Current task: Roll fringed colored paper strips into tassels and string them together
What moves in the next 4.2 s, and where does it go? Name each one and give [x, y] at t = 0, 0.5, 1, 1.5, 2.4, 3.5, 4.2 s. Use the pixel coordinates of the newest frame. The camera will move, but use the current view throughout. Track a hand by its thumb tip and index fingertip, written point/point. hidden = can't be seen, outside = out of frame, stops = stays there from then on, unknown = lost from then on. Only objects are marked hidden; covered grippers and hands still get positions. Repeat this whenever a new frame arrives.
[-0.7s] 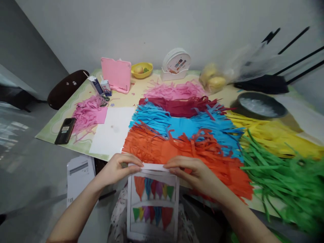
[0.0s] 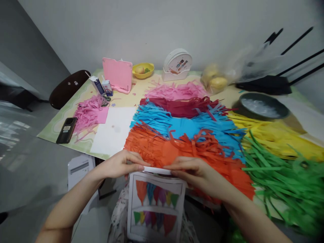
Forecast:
left hand: [145, 169]/[153, 168] [145, 169]/[155, 170] [141, 171]/[155, 172] [136, 181]/[151, 178] [154, 174]/[160, 173] [147, 182]/[160, 175] [142, 176]/[155, 169]
right hand: [171, 172]/[162, 173] [176, 177]/[165, 175] [176, 178]/[165, 176] [179, 183]/[165, 181] [175, 175]/[165, 174] [181, 188]/[165, 178] [178, 180]/[163, 170]

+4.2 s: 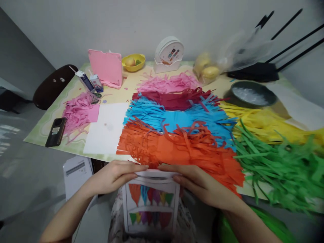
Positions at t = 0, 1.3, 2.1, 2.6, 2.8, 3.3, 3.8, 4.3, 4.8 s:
packet with printed tassel garland card: [151, 205] [149, 200] [120, 198] [97, 194] [99, 191] [100, 188] [100, 189] [100, 190] [95, 198]
left hand: [136, 176]/[149, 167] [139, 168]/[151, 162] [115, 184]/[121, 176] [110, 172]/[112, 172] [110, 173]/[112, 172] [109, 173]/[111, 171] [109, 172]/[111, 171] [109, 172]/[111, 172] [102, 180]/[105, 177]
right hand: [172, 177]/[157, 167] [168, 167]/[155, 164] [137, 182]/[127, 170] [115, 139]/[111, 137] [109, 139]/[104, 136] [109, 135]/[104, 134] [106, 141]/[99, 142] [107, 140]/[100, 141] [106, 135]/[107, 129]

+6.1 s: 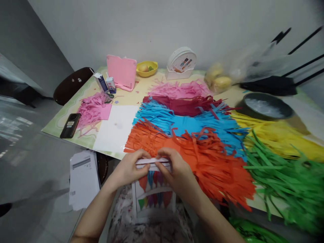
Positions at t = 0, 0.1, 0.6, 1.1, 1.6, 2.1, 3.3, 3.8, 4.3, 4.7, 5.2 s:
packet with printed tassel garland card: [153, 190] [154, 190] [195, 203] hidden hidden hidden hidden hidden hidden hidden hidden
orange fringed paper sheet: [186, 153] [186, 153] [186, 153] [186, 153] [180, 151] [179, 151] [181, 152] [182, 152] [185, 149] [158, 130] [115, 81]
left hand: [147, 166]/[152, 161] [147, 166]/[149, 161] [165, 193]/[168, 166] [181, 166]/[183, 162] [181, 165]/[182, 157] [182, 166]/[182, 156] [182, 163]/[180, 155] [180, 159]/[179, 156] [176, 145]/[177, 145] [137, 116]/[135, 114] [142, 89]/[139, 89]
right hand: [159, 161]/[157, 155] [160, 162]/[155, 161] [201, 192]/[184, 176] [218, 202]/[208, 189] [192, 165]/[188, 166] [191, 163]/[192, 166] [195, 165]/[195, 165] [195, 163]/[194, 162] [180, 166]/[173, 155] [182, 153]/[177, 149] [190, 147]/[182, 138]

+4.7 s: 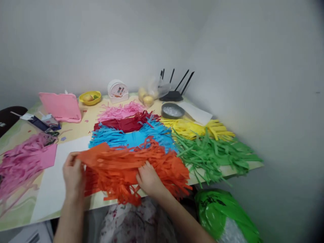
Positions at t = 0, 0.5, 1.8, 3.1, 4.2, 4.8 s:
orange fringed paper sheet: [114, 159] [39, 135] [122, 139] [124, 148] [135, 160] [132, 162]
left hand: [85, 157]/[82, 156] [72, 139]/[68, 140] [101, 143]/[113, 130] [108, 149]/[114, 146] [127, 160]/[119, 163] [126, 162]/[133, 157]
right hand: [139, 173]/[135, 169] [134, 170]/[127, 164] [144, 135]/[130, 137] [141, 145]/[132, 144] [152, 167]/[132, 142] [141, 155]/[134, 155]

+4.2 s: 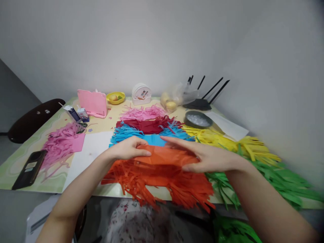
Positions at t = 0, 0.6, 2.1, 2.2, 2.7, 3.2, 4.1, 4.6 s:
orange fringed paper sheet: [161, 157] [157, 159] [164, 162] [159, 161] [154, 156] stops
left hand: [153, 156]/[144, 157] [151, 158]/[157, 154] [154, 163]/[144, 164] [154, 162]/[143, 162] [147, 152]/[144, 155] [139, 152]/[140, 158] [141, 156]/[145, 159] [145, 158]/[143, 162]
right hand: [178, 167]/[159, 140] [167, 154]/[158, 153] [172, 165]/[158, 145] [165, 159]/[163, 156] [166, 155]/[167, 157] [170, 159]/[163, 160] [169, 159]/[164, 161] [164, 158]/[164, 160]

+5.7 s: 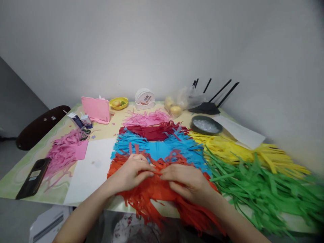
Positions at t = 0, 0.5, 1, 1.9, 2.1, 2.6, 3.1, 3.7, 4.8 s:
orange fringed paper sheet: [156, 173] [154, 163] [156, 146] [147, 144] [151, 148] [157, 161] [155, 170] [153, 177] [85, 142]
left hand: [154, 175]/[159, 175] [150, 161]/[155, 158] [155, 144]/[160, 143] [148, 135]/[149, 136] [154, 139]/[155, 140] [157, 151]/[159, 152] [154, 163]/[157, 164] [153, 169]/[156, 167] [82, 135]/[85, 133]
right hand: [170, 179]/[159, 185] [154, 165]/[153, 169] [160, 143]/[159, 142] [201, 122]/[202, 121] [197, 118]/[196, 119] [161, 151]/[160, 149] [158, 163]/[158, 162] [156, 168]/[157, 167] [157, 167]/[153, 165]

